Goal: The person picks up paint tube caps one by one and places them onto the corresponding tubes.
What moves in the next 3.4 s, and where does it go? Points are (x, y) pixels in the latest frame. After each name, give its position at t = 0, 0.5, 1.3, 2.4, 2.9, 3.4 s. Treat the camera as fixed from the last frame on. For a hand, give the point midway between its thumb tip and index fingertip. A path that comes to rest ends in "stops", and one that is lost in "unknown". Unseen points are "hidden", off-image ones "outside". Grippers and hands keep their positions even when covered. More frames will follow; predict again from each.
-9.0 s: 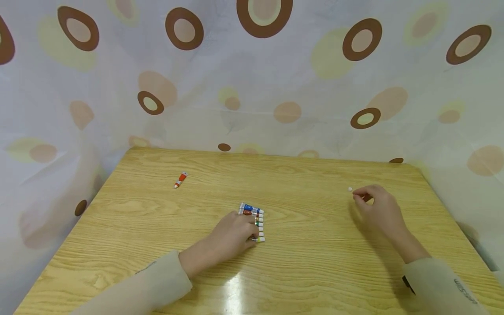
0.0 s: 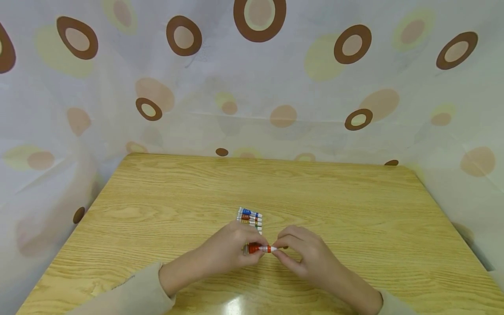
small white tube cap: (274, 249) (274, 249) (275, 251) (264, 249) stops
right hand: (278, 247) (278, 246) (278, 248) (290, 236) (297, 232) (299, 232)

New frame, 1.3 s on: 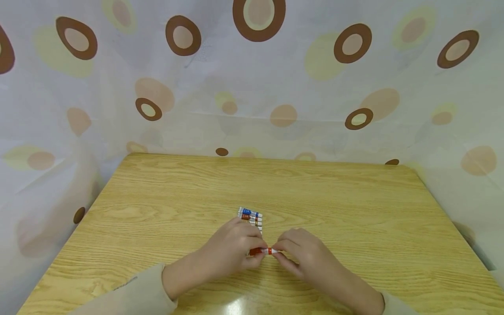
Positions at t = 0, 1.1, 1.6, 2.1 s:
small white tube cap: (275, 251) (264, 249) stops
right hand: (278, 248) (290, 236) (297, 232) (299, 231)

